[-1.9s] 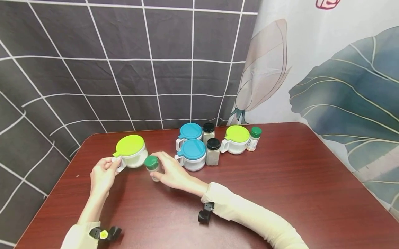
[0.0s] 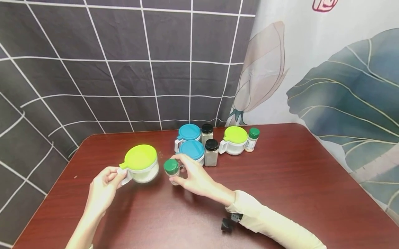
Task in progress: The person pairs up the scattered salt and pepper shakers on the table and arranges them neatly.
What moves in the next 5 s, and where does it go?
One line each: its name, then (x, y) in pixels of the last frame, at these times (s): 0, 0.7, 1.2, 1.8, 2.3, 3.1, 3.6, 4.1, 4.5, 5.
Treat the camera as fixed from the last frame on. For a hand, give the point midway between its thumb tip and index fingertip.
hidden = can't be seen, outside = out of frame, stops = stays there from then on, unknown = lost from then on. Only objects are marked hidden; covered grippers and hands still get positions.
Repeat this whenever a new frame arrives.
white seasoning pot with lime-green lid: (142, 163) (150, 169) (159, 174) (169, 178) (177, 180) (182, 179) (188, 179) (200, 178) (211, 179) (218, 176)
small shaker with green cap: (173, 171) (183, 172) (193, 173) (203, 175) (210, 175) (213, 176) (218, 176) (228, 173) (235, 171) (242, 169)
left hand: (127, 171) (134, 176) (142, 181) (153, 184) (160, 186) (165, 184) (171, 184) (184, 184) (196, 184) (205, 181)
right hand: (172, 171) (183, 171) (192, 172) (202, 174) (210, 174) (213, 176) (218, 175) (228, 172) (236, 170) (243, 167)

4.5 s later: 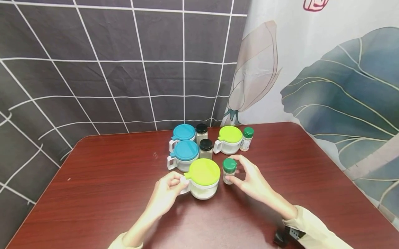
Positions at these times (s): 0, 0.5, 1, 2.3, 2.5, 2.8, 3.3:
white seasoning pot with lime-green lid: (204, 178) (212, 176) (219, 173) (229, 163) (230, 162) (231, 162) (233, 161)
small shaker with green cap: (229, 171) (236, 168) (240, 166) (250, 158) (251, 156) stops
left hand: (189, 184) (199, 181) (207, 178) (220, 170) (222, 169) (223, 169) (224, 167)
right hand: (230, 169) (237, 167) (242, 164) (252, 155) (253, 153) stops

